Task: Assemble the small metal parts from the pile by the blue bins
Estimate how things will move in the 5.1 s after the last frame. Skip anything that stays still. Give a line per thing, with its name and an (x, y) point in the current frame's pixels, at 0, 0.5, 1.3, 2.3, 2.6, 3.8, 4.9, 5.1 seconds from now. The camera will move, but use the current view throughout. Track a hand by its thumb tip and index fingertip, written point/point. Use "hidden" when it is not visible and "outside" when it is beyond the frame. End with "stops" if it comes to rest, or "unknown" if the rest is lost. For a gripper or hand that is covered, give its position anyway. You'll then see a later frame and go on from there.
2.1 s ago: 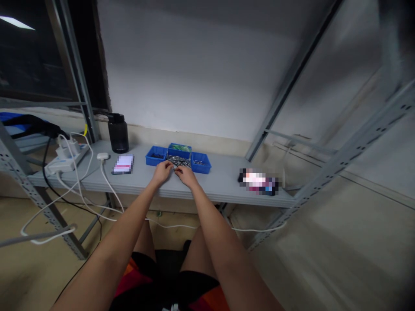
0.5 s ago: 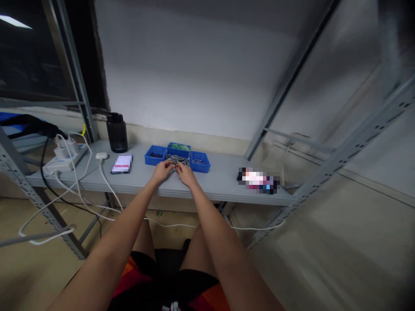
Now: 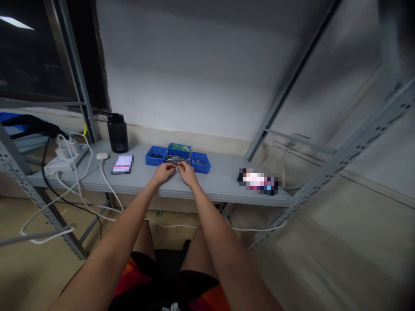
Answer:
small metal fastener: (177, 167) (177, 166) (174, 167) (175, 167) (175, 166) (167, 166) (175, 168) (175, 168)
left hand: (175, 169)/(177, 169) (174, 166)/(175, 167) (172, 165)/(174, 166) (172, 166)/(173, 166) (172, 166)/(174, 167) (158, 165)/(161, 162) (174, 169)/(176, 171) (174, 168)/(175, 169)
right hand: (178, 166)/(176, 165) (181, 164)/(179, 165) (175, 170)/(174, 171) (177, 169)/(175, 170) (179, 166)/(177, 168) (168, 168)/(168, 165) (175, 170)/(174, 169) (176, 170)/(172, 167)

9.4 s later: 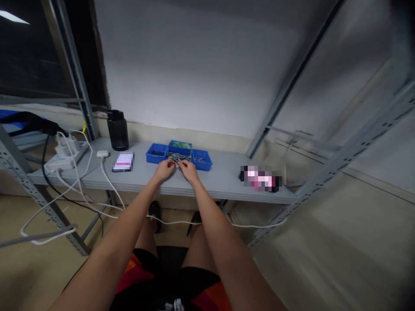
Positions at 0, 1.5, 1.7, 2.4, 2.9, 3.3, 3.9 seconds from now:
left hand: (175, 165)/(177, 166) (173, 164)/(174, 164) (174, 166)/(173, 165) (175, 166)/(176, 166) (162, 150)/(160, 146) (170, 167)/(173, 167) (172, 166)/(173, 166)

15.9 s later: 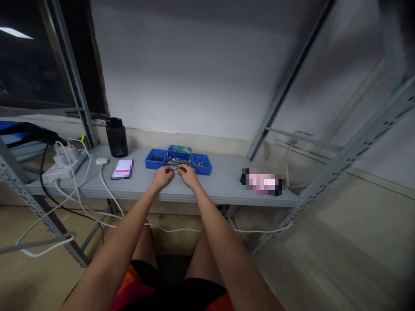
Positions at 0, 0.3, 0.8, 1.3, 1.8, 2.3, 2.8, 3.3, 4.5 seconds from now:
small metal fastener: hidden hidden hidden hidden hidden (178, 163) (175, 175) stops
left hand: (173, 172)/(174, 173) (173, 171)/(175, 170) (156, 153)/(156, 149) (162, 172)/(165, 170) (163, 174)/(166, 173) (164, 173)/(167, 172) (172, 176)/(175, 176) (174, 177)/(175, 177) (171, 174)/(173, 175)
right hand: (177, 170)/(176, 170) (176, 172)/(174, 172) (174, 165)/(171, 165) (171, 164)/(169, 164) (174, 164)/(172, 164) (179, 164)/(177, 164) (177, 176)/(175, 176) (179, 176)/(176, 175) (174, 176)/(172, 177)

